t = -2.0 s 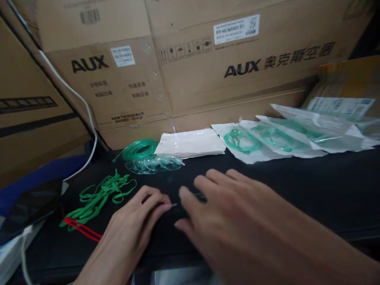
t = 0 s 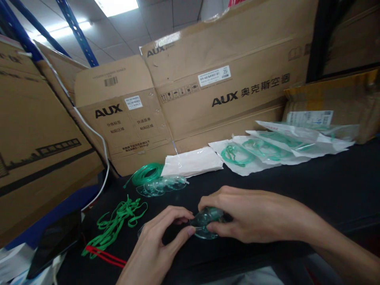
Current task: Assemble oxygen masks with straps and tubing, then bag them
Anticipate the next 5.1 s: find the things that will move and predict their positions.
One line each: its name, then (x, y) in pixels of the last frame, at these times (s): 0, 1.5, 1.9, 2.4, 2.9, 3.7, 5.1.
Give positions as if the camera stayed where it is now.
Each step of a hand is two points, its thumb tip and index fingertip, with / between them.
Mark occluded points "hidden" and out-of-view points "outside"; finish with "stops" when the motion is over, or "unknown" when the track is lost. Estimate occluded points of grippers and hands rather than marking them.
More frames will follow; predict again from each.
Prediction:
clear green oxygen mask: (207, 222) (205, 221) (200, 216) (180, 192) (201, 222) (209, 230) (210, 227)
small metal nose clip: (198, 229) (194, 228) (188, 217) (168, 192) (192, 209) (199, 224) (203, 225)
left hand: (193, 227)/(194, 222) (192, 222)/(192, 218) (186, 213)/(180, 221) (175, 198)/(179, 203) (190, 209)/(197, 217) (200, 226)/(203, 217) (201, 229)/(206, 230)
right hand: (212, 229)/(203, 220) (210, 227)/(201, 222) (203, 223)/(195, 216) (182, 207)/(175, 185) (197, 212)/(196, 218) (199, 228)/(204, 224) (206, 227)/(203, 233)

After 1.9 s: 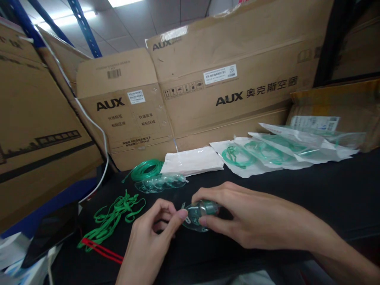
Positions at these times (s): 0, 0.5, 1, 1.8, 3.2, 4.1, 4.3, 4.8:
clear green oxygen mask: (199, 215) (179, 190) (200, 222) (208, 231) (208, 227) (206, 234) (205, 232) (211, 238)
small metal nose clip: (186, 216) (167, 190) (191, 209) (198, 224) (201, 224) (200, 228) (201, 227) (205, 229)
left hand: (185, 212)/(178, 220) (174, 196)/(178, 201) (189, 208)/(196, 217) (199, 226)/(202, 216) (199, 229)/(204, 230) (197, 230)/(201, 237) (197, 229)/(202, 233) (203, 231)/(207, 237)
right hand: (202, 223)/(194, 215) (182, 206)/(175, 182) (197, 212)/(195, 218) (198, 228)/(202, 223) (204, 228)/(201, 233) (201, 232)/(201, 237) (202, 233)/(201, 236) (205, 236)/(207, 236)

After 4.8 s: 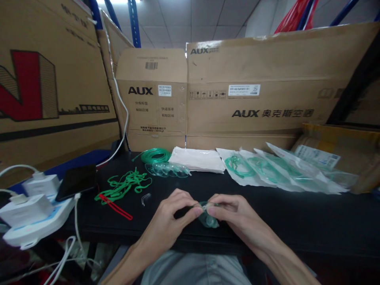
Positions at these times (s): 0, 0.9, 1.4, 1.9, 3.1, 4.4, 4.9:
clear green oxygen mask: (208, 215) (205, 213) (213, 228) (208, 231) (202, 204) (196, 202) (205, 210)
small metal nose clip: (204, 208) (206, 216) hidden hidden hidden (193, 204) (201, 209)
left hand: (202, 210)/(203, 215) (202, 221)/(204, 223) (203, 233)/(209, 240) (197, 225)/(205, 240) (200, 216)/(204, 222) (192, 208)/(193, 206) (198, 217)/(194, 193)
right hand: (206, 210)/(205, 213) (208, 210)/(210, 218) (227, 224)/(223, 235) (220, 226)/(216, 235) unknown

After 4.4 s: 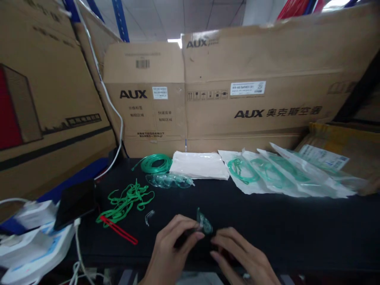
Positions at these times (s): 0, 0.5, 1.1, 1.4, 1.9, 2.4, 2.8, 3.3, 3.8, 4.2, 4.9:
clear green oxygen mask: (204, 222) (214, 232) (217, 241) (217, 244) (214, 229) (212, 232) (213, 234) (212, 233) (213, 234) (220, 225) (218, 207)
small metal nose clip: (201, 225) (210, 231) (220, 241) (219, 243) (209, 226) (206, 227) (206, 228) (206, 228) (207, 229) (216, 216) (218, 198)
green elastic strap: hidden hidden hidden hidden hidden (141, 197) (140, 196) (148, 162) (221, 209) (222, 207) (208, 199)
left hand: (201, 230)/(202, 228) (207, 240)/(202, 214) (213, 251)/(216, 237) (214, 261)/(215, 236) (158, 198)/(161, 196) (139, 194)/(143, 191) (136, 187)/(140, 185) (153, 137)/(155, 121) (208, 205)/(201, 204) (203, 206)/(197, 214) (207, 209)/(209, 213)

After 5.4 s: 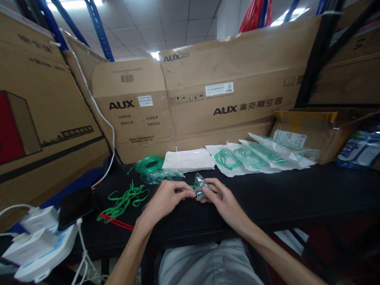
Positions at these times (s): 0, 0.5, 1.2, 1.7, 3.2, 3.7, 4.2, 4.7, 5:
clear green oxygen mask: (201, 188) (201, 188) (201, 193) (201, 198) (202, 197) (203, 200) (197, 207) stops
small metal nose clip: (200, 181) (200, 182) hidden hidden hidden hidden (191, 204) stops
green elastic strap: (194, 187) (195, 189) (196, 190) (197, 196) (204, 190) (205, 192) (200, 194) (198, 205) (197, 205)
left hand: (194, 193)/(196, 197) (194, 194)/(197, 198) (203, 195)/(201, 186) (202, 199)/(204, 191) (201, 198)/(201, 194) (206, 201)/(206, 195) (198, 182)/(198, 186) (217, 182)/(210, 183) (217, 182)/(212, 180)
right hand: (202, 188)/(201, 185) (202, 190)/(201, 185) (204, 189)/(204, 182) (202, 193)/(203, 195) (215, 186)/(216, 189) (207, 199)/(206, 185) (201, 214)/(193, 199) stops

